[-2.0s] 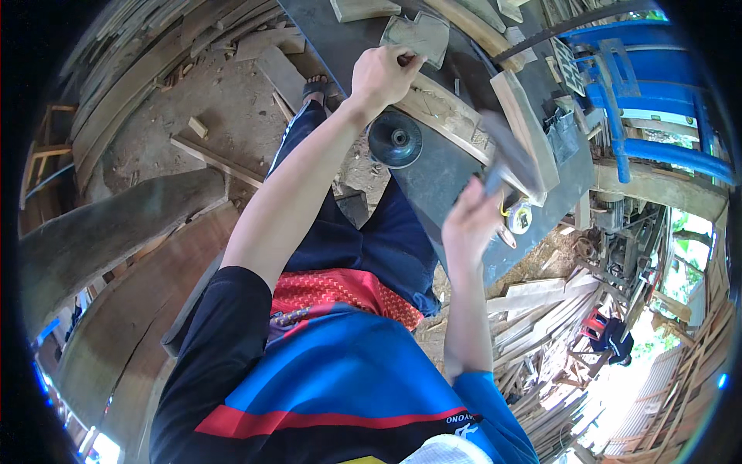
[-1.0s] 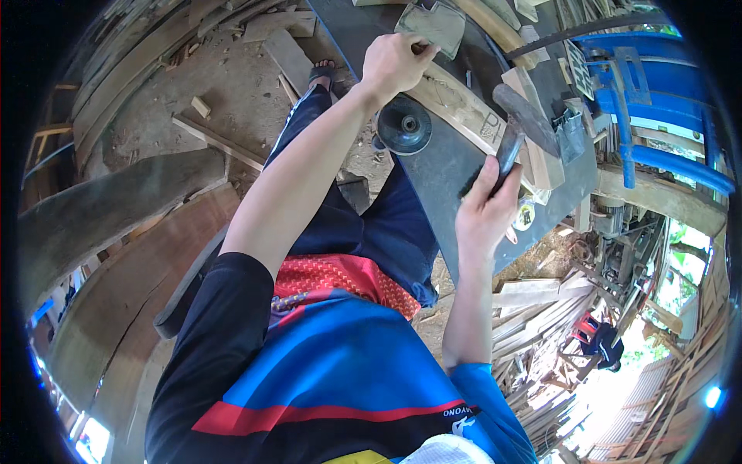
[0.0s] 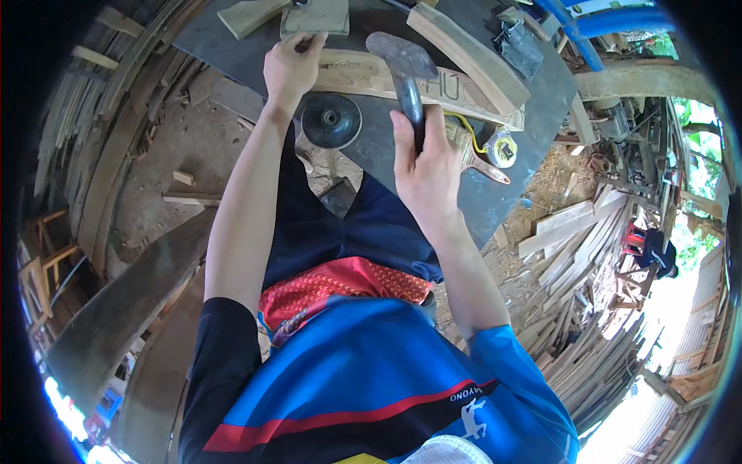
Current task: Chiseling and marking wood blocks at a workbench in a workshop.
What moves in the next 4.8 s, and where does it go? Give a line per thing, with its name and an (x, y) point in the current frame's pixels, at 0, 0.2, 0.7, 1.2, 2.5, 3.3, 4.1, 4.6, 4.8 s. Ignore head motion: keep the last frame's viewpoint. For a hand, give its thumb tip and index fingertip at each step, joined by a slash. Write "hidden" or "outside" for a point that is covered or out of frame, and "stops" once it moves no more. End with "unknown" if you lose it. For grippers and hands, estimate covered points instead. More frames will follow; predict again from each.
hammer with dark metal handle: (409, 99) (364, 107) (387, 97) (384, 96) (462, 176) (445, 173) (458, 172) (467, 172) (460, 166)
small silver metal strip: (370, 45) (370, 45) (370, 45) (370, 45) (370, 45) (359, 45) (426, 85) (429, 167) (434, 165)
left hand: (325, 35)/(314, 40) (314, 41)/(303, 45) (323, 36)/(311, 41) (322, 38)/(311, 43) (344, 123)/(349, 86) (352, 45)/(343, 42) (425, 86)/(409, 80) (432, 182)/(430, 169) (439, 183)/(440, 161)
right hand: (389, 118)/(413, 130) (365, 123)/(391, 128) (381, 113)/(405, 120) (373, 120)/(403, 126) (443, 193)/(452, 200) (429, 189)/(440, 198) (443, 187)/(449, 199) (447, 184)/(450, 190) (442, 182)/(441, 181)

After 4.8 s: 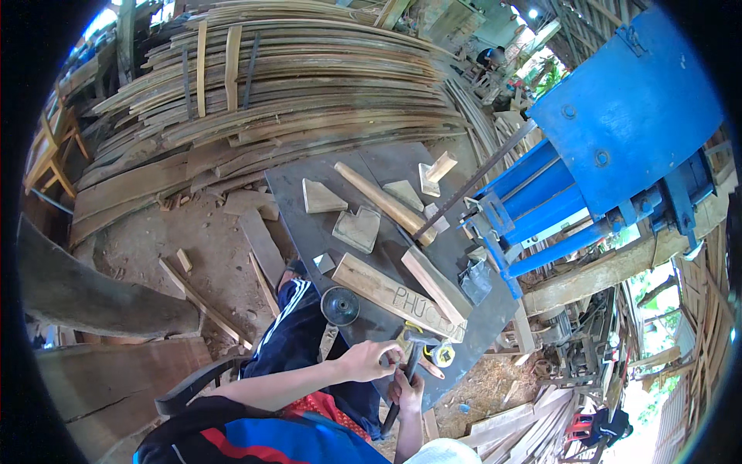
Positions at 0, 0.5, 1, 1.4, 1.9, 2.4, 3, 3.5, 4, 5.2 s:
hammer with dark metal handle: (413, 362) (407, 366) (392, 365) (399, 369) (390, 369) (383, 363) (391, 368) (392, 366) (396, 366) (384, 366)
left hand: (396, 369)/(400, 355) (389, 371)/(394, 358) (371, 379)/(387, 359) (379, 378)/(388, 364) (373, 380)/(383, 365) (367, 376)/(378, 361) (375, 379)/(384, 362) (374, 376)/(373, 367) stops
right hand: (397, 370)/(396, 369) (387, 373)/(387, 374) (378, 372)/(376, 370) (382, 377)/(379, 373) (378, 376)/(379, 368) (370, 375)/(372, 365) (378, 376)/(381, 370) (380, 373)/(381, 371) (382, 374)/(384, 368) (369, 376)/(373, 371)

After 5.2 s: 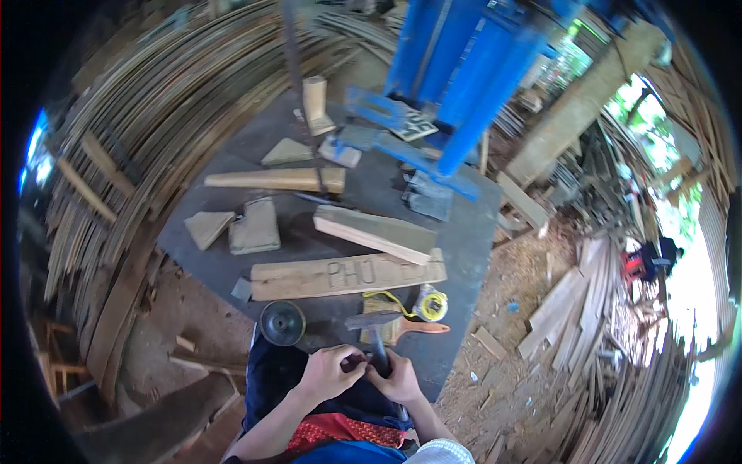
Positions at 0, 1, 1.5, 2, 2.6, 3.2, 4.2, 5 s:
hammer with dark metal handle: (379, 348) (369, 342) (350, 342) (364, 345) (367, 346) (374, 341) stops
left hand: (368, 368)/(363, 361) (358, 365)/(354, 359) (350, 366)/(341, 362) (359, 367)/(350, 362) (361, 368)/(351, 362) (363, 368)/(355, 362) (361, 368)/(353, 361) (362, 363)/(356, 354)
right hand: (367, 368)/(371, 359) (359, 365)/(364, 358) (346, 368)/(347, 358) (355, 368)/(353, 360) (359, 369)/(359, 364) (367, 364)/(367, 363) stops

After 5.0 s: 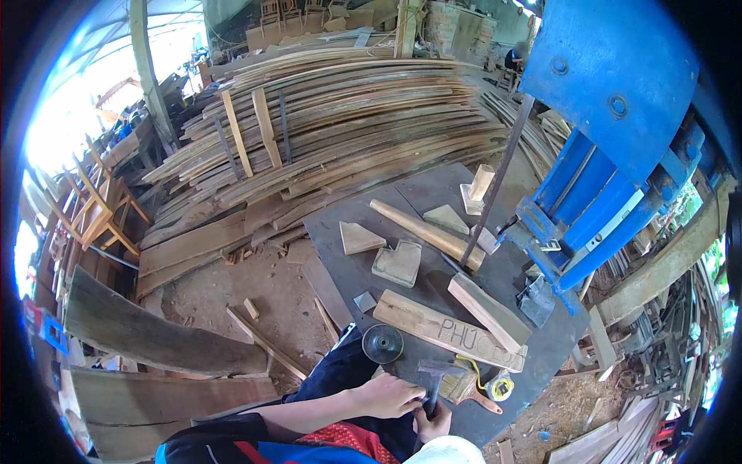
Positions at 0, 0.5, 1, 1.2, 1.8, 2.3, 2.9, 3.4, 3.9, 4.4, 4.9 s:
hammer with dark metal handle: (435, 391) (437, 389) (437, 391) (435, 393) (418, 390) (416, 384) (434, 394) (438, 392) (438, 391) (431, 391) (428, 391)
left hand: (418, 405)/(417, 397) (418, 405)/(414, 399) (417, 407)/(417, 400) (417, 407)/(412, 403) (408, 399)/(410, 392) (404, 397)/(407, 390) (419, 406)/(416, 399) (422, 405)/(422, 399) (419, 400)/(422, 394) (416, 402)/(414, 397) (413, 406)/(413, 399)
right hand: (417, 406)/(419, 407) (418, 406)/(419, 407) (417, 406)/(419, 407) (415, 406)/(418, 406) (401, 404)/(407, 395) (399, 401)/(404, 394) (414, 407)/(416, 408) (420, 405)/(421, 408) (416, 402)/(423, 404) (411, 403)/(418, 403) (410, 406)/(415, 403)

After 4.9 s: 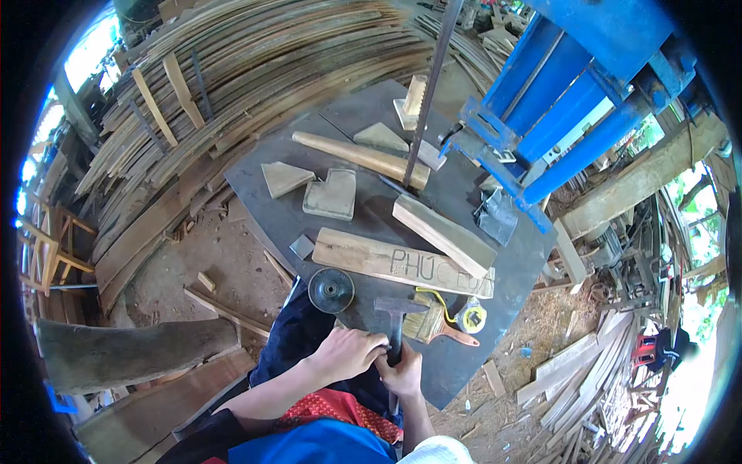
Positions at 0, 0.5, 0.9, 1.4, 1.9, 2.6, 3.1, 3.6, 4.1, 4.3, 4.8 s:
hammer with dark metal handle: (395, 333) (392, 335) (388, 334) (385, 329) (403, 329) (412, 346) (408, 313) (398, 313) stops
small silver metal strip: hidden hidden hidden hidden hidden (387, 352) (364, 303) (364, 309) (365, 307) (363, 311) (372, 322)
left hand: (382, 353)/(381, 345) (381, 354)/(379, 348) (369, 347)/(380, 341) (373, 348)/(372, 344) (384, 345)/(383, 338) (384, 359)/(383, 351) (360, 309)/(365, 309) (360, 315)/(364, 313) (360, 310)/(364, 310) (356, 319)/(356, 321) (370, 331)/(369, 324)
right hand: (380, 353)/(385, 348) (375, 354)/(382, 350) (375, 349)/(380, 341) (370, 345)/(374, 335) (387, 345)/(387, 344) (391, 360)/(393, 363) (384, 322)/(381, 319) (372, 324)/(372, 320) (375, 324)/(375, 322) (374, 325)/(376, 326) (379, 330)/(378, 328)

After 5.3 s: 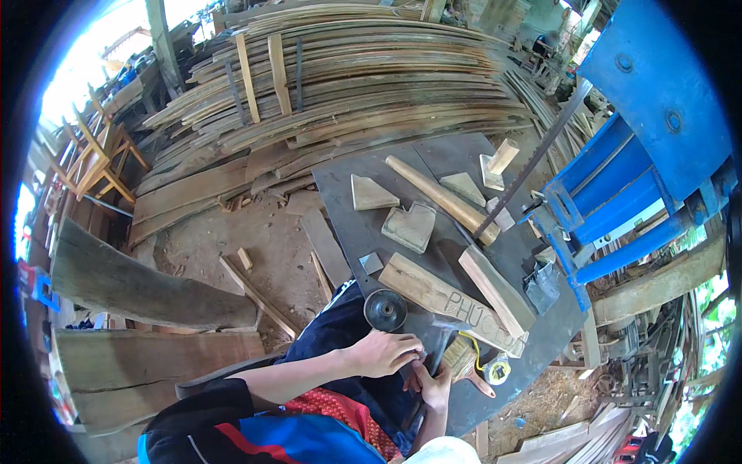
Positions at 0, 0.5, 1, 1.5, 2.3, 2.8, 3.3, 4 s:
hammer with dark metal handle: (437, 353) (432, 352) (425, 350) (431, 352) (421, 350) stops
left hand: (415, 360)/(416, 355) (411, 355)/(409, 349) (408, 357)/(407, 351) (407, 361)/(402, 355) (405, 357)/(400, 351) stops
right hand: (417, 359)/(416, 366) (413, 358)/(411, 359) (408, 360)/(407, 362) (409, 363)/(412, 358) (401, 360)/(408, 362) stops

